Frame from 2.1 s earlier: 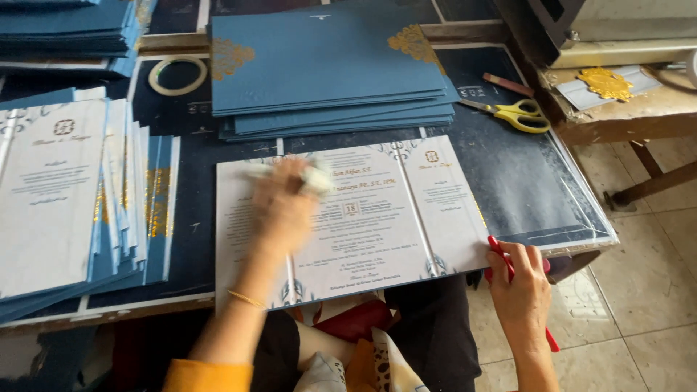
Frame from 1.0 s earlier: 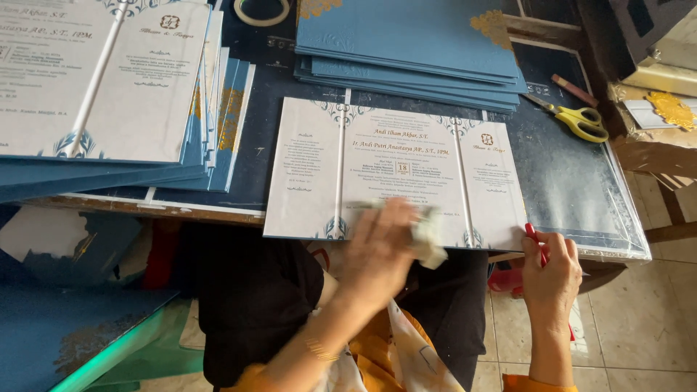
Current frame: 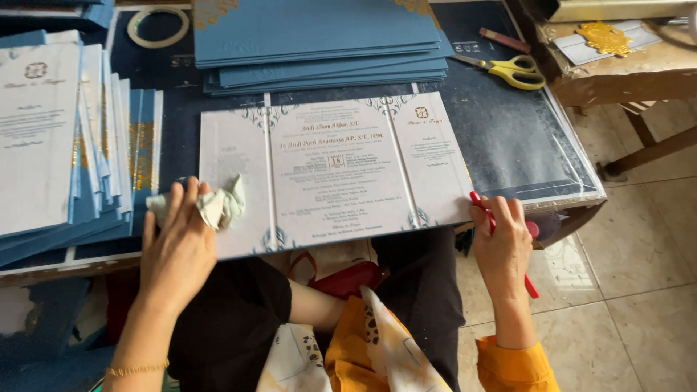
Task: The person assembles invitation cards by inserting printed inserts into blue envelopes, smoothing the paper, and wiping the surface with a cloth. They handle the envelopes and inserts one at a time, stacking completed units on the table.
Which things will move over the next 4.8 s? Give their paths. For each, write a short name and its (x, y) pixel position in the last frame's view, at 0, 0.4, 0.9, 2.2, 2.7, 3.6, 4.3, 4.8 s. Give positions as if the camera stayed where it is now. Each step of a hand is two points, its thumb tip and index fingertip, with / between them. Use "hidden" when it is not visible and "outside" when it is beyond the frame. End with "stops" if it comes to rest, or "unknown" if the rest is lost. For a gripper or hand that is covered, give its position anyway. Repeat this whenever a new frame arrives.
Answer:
pale green cloth: (218, 205) (225, 134) (319, 169) (313, 152) (292, 187) (233, 195) (394, 181) (238, 185)
red craft knife: (501, 240) (502, 242) (497, 222) (494, 219) (497, 216) (496, 220) (513, 230) (275, 163)
blue invitation with printed white insert: (335, 172) (339, 165) (334, 179) (339, 187) (338, 184) (336, 184) (320, 184) (339, 183)
left hand: (207, 228)/(204, 187) (226, 150)/(213, 124) (322, 188)/(309, 153) (315, 169)/(310, 149) (288, 228)/(299, 182) (237, 206)/(220, 169) (377, 178)/(368, 123) (222, 201)/(204, 169)
right hand: (473, 209)/(481, 207) (473, 209)/(479, 207) (481, 214)/(488, 201) (485, 218)/(490, 208) (485, 212)/(492, 207) (488, 219)/(492, 212) (460, 200)/(484, 178) (213, 161)/(224, 145)

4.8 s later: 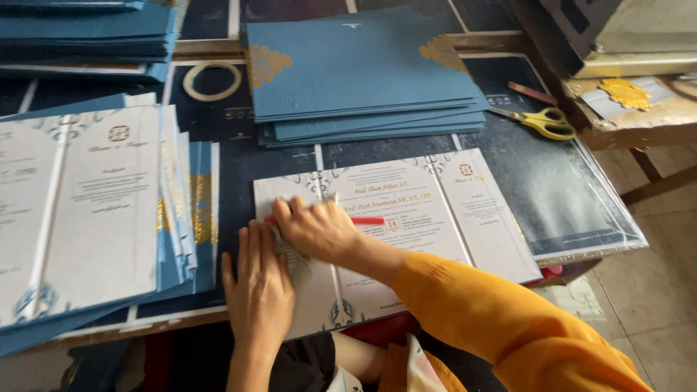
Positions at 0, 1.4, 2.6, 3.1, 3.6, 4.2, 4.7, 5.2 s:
pale green cloth: (296, 242) (391, 229) (515, 183) stops
red craft knife: (332, 220) (407, 229) (560, 196) stops
blue invitation with printed white insert: (392, 237) (360, 253) hidden (12, 221) (12, 221) hidden hidden hidden
blue cover with brown cardboard lining: (357, 65) (357, 65) (357, 65) (357, 65) (357, 65) (357, 65) (357, 65) (386, 61)
left hand: (281, 259)/(265, 227) (425, 306)/(380, 253) unknown
right hand: (274, 219)/(283, 202) (365, 220)/(369, 203) (527, 166)/(542, 171) (529, 167)/(546, 172) (525, 169)/(542, 170) (527, 171)/(542, 171) (526, 171)/(540, 169) (523, 165)/(547, 163)

